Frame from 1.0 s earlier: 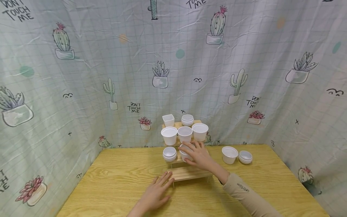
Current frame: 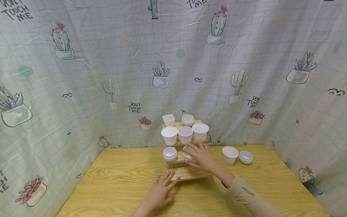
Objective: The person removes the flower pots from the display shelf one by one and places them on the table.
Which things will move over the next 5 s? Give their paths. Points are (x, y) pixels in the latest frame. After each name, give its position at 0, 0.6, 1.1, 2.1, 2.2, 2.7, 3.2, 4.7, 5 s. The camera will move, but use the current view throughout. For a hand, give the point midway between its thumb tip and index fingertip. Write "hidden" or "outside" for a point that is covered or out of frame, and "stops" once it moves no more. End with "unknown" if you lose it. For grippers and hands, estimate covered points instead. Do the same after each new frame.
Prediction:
white tapered flower pot: (189, 154) (195, 157) (200, 159) (216, 164) (218, 164) (225, 163) (224, 160) (215, 155) (215, 155)
right hand: (183, 157) (188, 160) (193, 163) (209, 168) (211, 168) (217, 167) (218, 161) (210, 153) (209, 154)

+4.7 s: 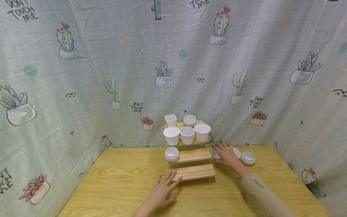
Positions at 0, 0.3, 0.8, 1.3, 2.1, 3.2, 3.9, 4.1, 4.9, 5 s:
right hand: (211, 154) (211, 154) (211, 154) (211, 154) (212, 152) (210, 159) (194, 163) (190, 163) (175, 162) (174, 161)

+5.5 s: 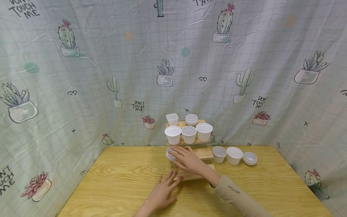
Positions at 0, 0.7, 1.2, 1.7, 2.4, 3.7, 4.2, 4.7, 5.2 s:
small round ribbed white pot: (173, 154) (173, 154) (173, 154) (176, 155) (184, 156) (203, 158) (207, 160) (213, 163) (221, 166)
right hand: (170, 158) (168, 158) (168, 158) (171, 159) (179, 159) (198, 159) (202, 161) (208, 164) (216, 166)

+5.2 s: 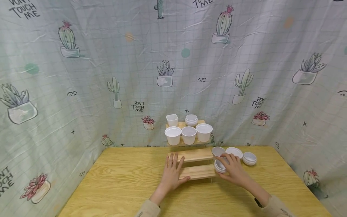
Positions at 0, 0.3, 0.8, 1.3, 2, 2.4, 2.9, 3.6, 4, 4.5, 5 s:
right hand: (216, 166) (218, 166) (221, 171) (218, 171) (216, 169) (216, 169) (216, 169) (219, 167) (217, 162) (210, 157) (204, 148)

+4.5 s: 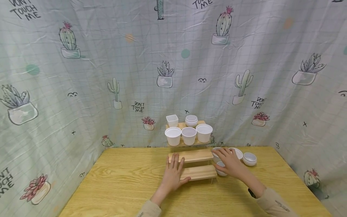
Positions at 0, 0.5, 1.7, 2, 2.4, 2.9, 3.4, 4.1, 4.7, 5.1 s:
wide rimmed white flower pot: (204, 133) (204, 133) (204, 133) (203, 133) (203, 133) (204, 133) (205, 134) (209, 144) (216, 150) (221, 155)
right hand: (211, 158) (204, 148) (200, 129) (198, 129) (197, 130) (198, 130) (199, 133) (203, 142) (209, 149) (214, 153)

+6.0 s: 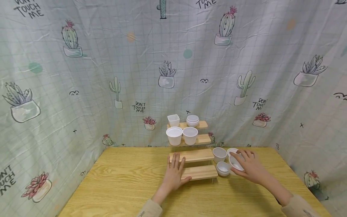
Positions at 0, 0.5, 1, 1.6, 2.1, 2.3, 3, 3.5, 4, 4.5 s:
wide rimmed white flower pot: (237, 163) (243, 164) (244, 165) (241, 167) (239, 168) stops
right hand: (229, 161) (235, 162) (236, 163) (234, 164) (232, 165) (232, 165) (231, 166) (232, 166) (232, 164) (227, 164)

